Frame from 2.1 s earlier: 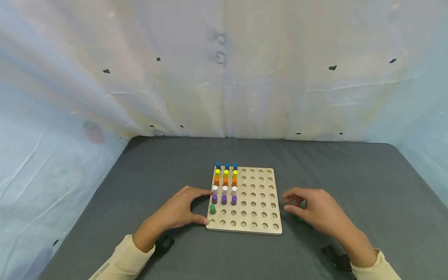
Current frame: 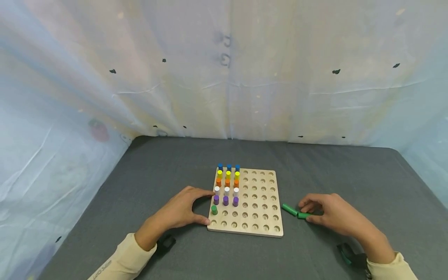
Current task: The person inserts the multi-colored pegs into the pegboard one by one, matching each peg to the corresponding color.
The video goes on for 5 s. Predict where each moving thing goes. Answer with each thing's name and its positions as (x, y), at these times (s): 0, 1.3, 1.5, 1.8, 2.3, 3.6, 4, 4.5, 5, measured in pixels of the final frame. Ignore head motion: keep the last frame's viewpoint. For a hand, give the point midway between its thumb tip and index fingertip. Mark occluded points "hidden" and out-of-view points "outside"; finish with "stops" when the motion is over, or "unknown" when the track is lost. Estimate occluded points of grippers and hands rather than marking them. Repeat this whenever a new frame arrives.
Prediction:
green cylindrical peg: (305, 215) (305, 201) (305, 198) (307, 196) (301, 198) (239, 208) (226, 208) stops
right hand: (300, 217) (301, 203) (302, 201) (303, 199) (299, 199) (236, 209) (222, 210) stops

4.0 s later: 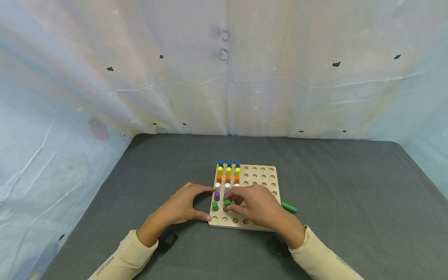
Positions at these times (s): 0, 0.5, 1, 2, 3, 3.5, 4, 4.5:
green cylindrical peg: (289, 208) (289, 208) (289, 208) (289, 208) (289, 208) (289, 208) (288, 202) (287, 193)
right hand: (223, 206) (221, 208) (222, 208) (222, 208) (258, 204) (283, 213) (282, 202) (282, 197)

